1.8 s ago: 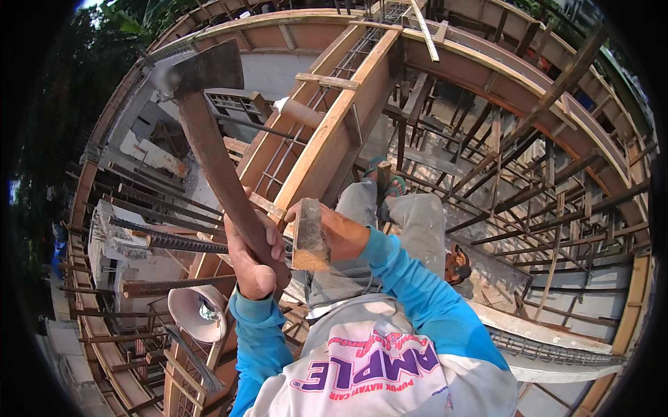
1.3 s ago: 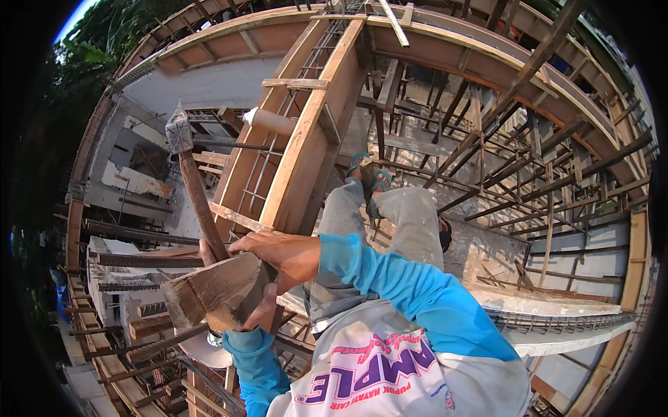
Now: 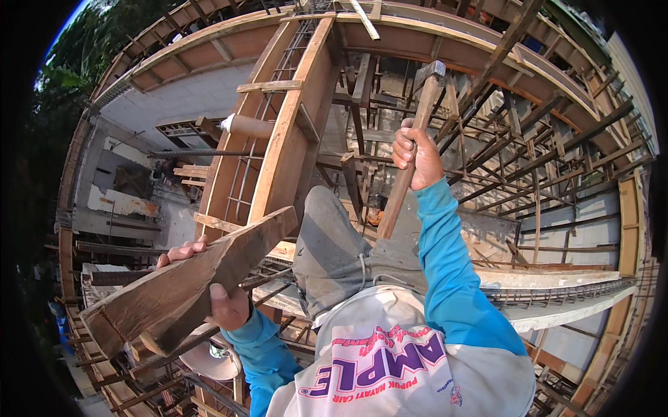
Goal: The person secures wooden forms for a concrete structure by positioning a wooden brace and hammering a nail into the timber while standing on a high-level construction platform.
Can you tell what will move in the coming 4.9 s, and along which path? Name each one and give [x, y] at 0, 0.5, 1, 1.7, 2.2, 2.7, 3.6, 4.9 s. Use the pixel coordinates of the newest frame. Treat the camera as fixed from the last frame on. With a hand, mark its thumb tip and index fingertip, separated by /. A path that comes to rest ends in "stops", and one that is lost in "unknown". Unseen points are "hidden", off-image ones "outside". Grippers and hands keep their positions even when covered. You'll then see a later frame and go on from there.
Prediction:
wooden-handled hatchet: [415, 138] [427, 236] [413, 212] [357, 151] [364, 148] [367, 148] [357, 171] [364, 178]
notched wooden brace: [188, 284] [274, 141] [306, 119] [299, 123] [306, 121] [310, 122] [309, 113] [307, 121]
left hand: [220, 285]/[161, 251] [287, 138]/[258, 117] [316, 117]/[295, 106] [289, 112]/[266, 96] [306, 113]/[279, 93] [312, 119]/[283, 96] [301, 128]/[291, 95] [308, 141]/[288, 108]
right hand: [408, 129]/[406, 126] [420, 250]/[420, 232] [408, 234]/[409, 211] [352, 170]/[357, 170] [360, 171]/[362, 170] [361, 170]/[364, 170] [355, 181]/[358, 187] [358, 196]/[361, 196]

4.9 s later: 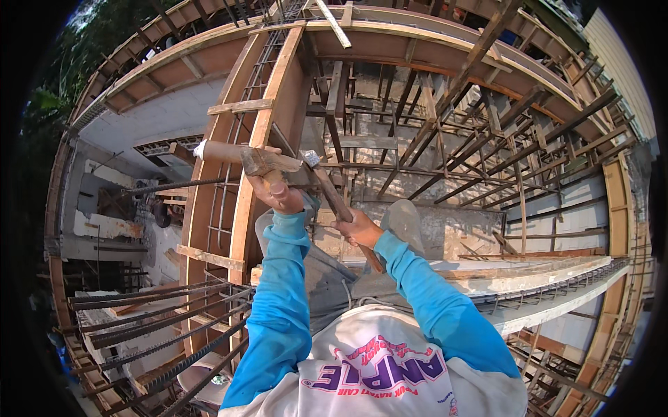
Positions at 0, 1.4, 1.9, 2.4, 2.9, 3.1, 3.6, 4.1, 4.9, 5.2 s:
wooden-handled hatchet: [339, 205] [352, 220] [329, 204] [351, 192] [349, 162] [359, 189] [358, 171] [351, 205] [342, 192] [337, 176]
notched wooden brace: [270, 164] [266, 182] [262, 190] [266, 195] [258, 197] [261, 186] [262, 180] [267, 183] stops
left hand: [272, 191]/[251, 148] [235, 207]/[228, 165] [240, 218]/[237, 171] [241, 234]/[234, 182] [237, 231]/[236, 179] [254, 206]/[253, 162] [269, 200]/[255, 159] [271, 204]/[264, 162] [230, 221]/[231, 169] [230, 224]/[229, 171]
right hand: [334, 225]/[338, 224] [341, 223]/[343, 228] [327, 220]/[334, 219] [336, 204]/[339, 204] [337, 187]/[342, 192] [347, 196]/[352, 202] [347, 178]/[351, 185] [346, 215]/[352, 215] [347, 199]/[348, 200] [333, 196]/[339, 197]

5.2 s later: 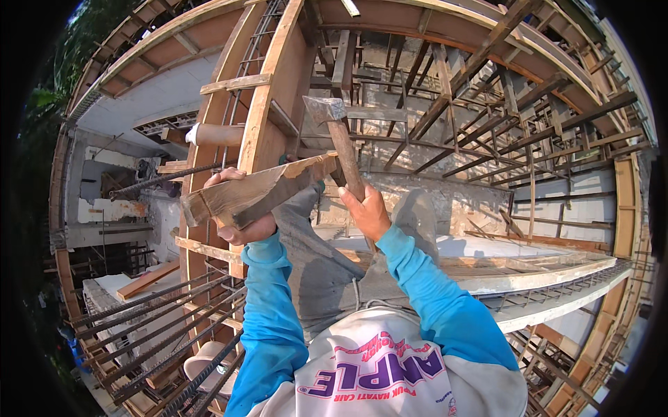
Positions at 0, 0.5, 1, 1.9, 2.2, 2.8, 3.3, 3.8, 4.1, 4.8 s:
wooden-handled hatchet: [349, 167] [338, 186] [344, 193] [373, 134] [349, 195] [344, 190] [383, 187] [436, 158] [344, 198] [345, 180]
notched wooden brace: [259, 191] [254, 191] [258, 187] [256, 183] [254, 176] [249, 170] [252, 171] [251, 162] [248, 153] [255, 114]
left hand: [222, 242]/[218, 172] [211, 235]/[211, 173] [221, 229]/[221, 161] [216, 218]/[214, 160] [216, 210]/[217, 154] [223, 196]/[216, 146] [201, 193]/[210, 145] [209, 179]/[201, 136] [224, 125]/[198, 120] [225, 70]/[209, 78]
right hand: [343, 190]/[349, 189] [336, 204]/[344, 201] [344, 208]/[350, 208] [341, 178]/[347, 177] [343, 206]/[348, 209] [346, 199]/[350, 195] [376, 195]/[379, 201] [363, 171]/[365, 163] [343, 216]/[348, 216] [342, 205]/[347, 201]

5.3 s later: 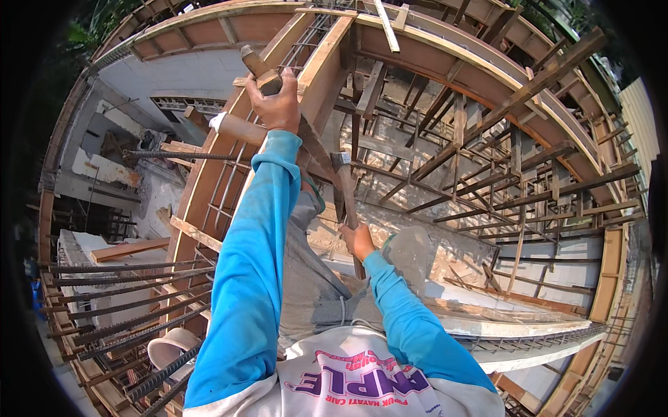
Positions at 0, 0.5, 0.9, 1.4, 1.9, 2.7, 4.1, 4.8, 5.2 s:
wooden-handled hatchet: [351, 205] [398, 202] [369, 207] [351, 206] [362, 201] [426, 221] [352, 202] [374, 217] [368, 240]
notched wooden brace: [294, 115] [305, 122] [300, 120] [303, 119] [295, 123] [295, 122] [287, 125] [336, 219] [332, 206]
left hand: [288, 58]/[263, 58] [300, 65]/[274, 67] [295, 72]/[267, 69] [296, 63]/[267, 64] [287, 76]/[266, 74] [283, 68]/[263, 68] [281, 81]/[258, 77] [358, 244]/[348, 210] [347, 224]/[334, 185]
right hand: [342, 214]/[346, 222] [356, 204]/[355, 208] [359, 221]/[366, 227] [346, 223]/[350, 227] [357, 224]/[363, 224] [380, 202]/[379, 197] [350, 224]/[361, 220] [375, 207]/[375, 219] [372, 263]/[363, 261]

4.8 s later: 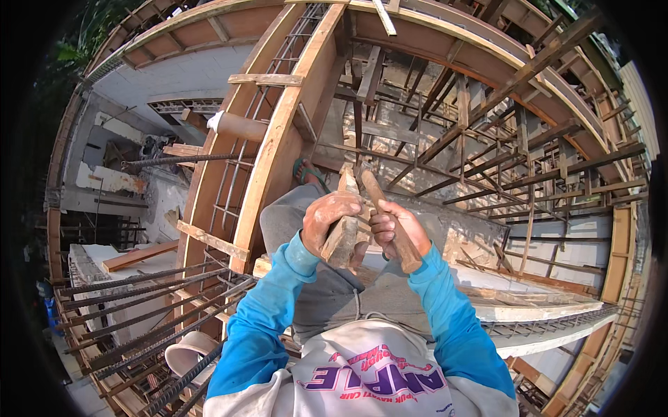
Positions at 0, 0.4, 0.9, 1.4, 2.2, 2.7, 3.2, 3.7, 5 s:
wooden-handled hatchet: [384, 208] [379, 232] [370, 214] [506, 154] [393, 188] [457, 208] [379, 201] [394, 182] [372, 203]
notched wooden brace: [345, 217] [340, 204] [326, 116] [311, 104] [301, 102] [310, 107] [303, 101] [316, 95] [303, 102]
left hand: [369, 241]/[357, 207] [356, 221]/[341, 182] [329, 78]/[303, 65] [311, 45]/[286, 44] [293, 57]/[287, 49] [295, 44]/[274, 44] [293, 47]/[281, 46] [305, 30]/[278, 33] [284, 43]/[266, 44]
right hand: [384, 199]/[385, 211] [385, 255]/[375, 253] [364, 224]/[363, 232] [413, 158]/[412, 150] [389, 210]/[395, 212] [397, 185]/[393, 189] [372, 221]/[379, 224] [373, 196]/[373, 204] [371, 224]/[376, 228]

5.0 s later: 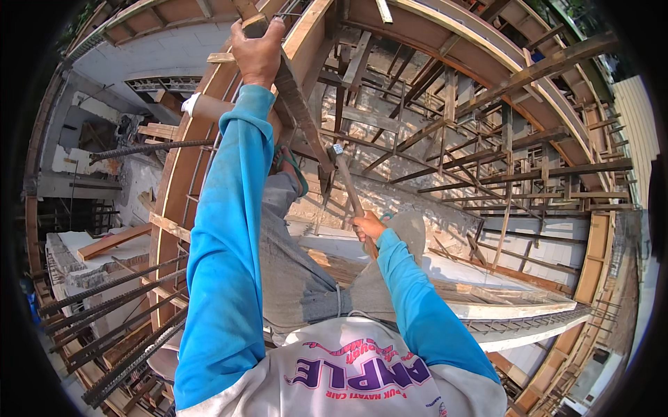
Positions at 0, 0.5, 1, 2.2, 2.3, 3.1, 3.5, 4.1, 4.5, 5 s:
wooden-handled hatchet: [354, 197] [394, 154] [343, 192] [398, 128] [476, 126] [371, 146] [359, 219] [493, 173] [395, 210] [486, 204]
notched wooden brace: [289, 89] [270, 97] [263, 93] [275, 95] [274, 95] [277, 92] [278, 97] [264, 103] [252, 124] [249, 123]
left hand: [274, 21]/[253, 22] [242, 36]/[227, 38] [239, 35]/[225, 39] [256, 28]/[236, 32] [253, 29]/[233, 33] [251, 31]/[225, 37] [254, 36]/[238, 39] [229, 44]/[216, 46] [186, 82]/[188, 70] [188, 75]/[190, 74]
right hand: [351, 219]/[357, 223] [370, 195]/[376, 200] [342, 215]/[347, 217] [386, 167]/[392, 166] [402, 148]/[408, 148] [365, 185]/[368, 188] [350, 237]/[353, 241] [404, 167]/[403, 170] [372, 233]/[374, 245] [395, 187]/[394, 190]

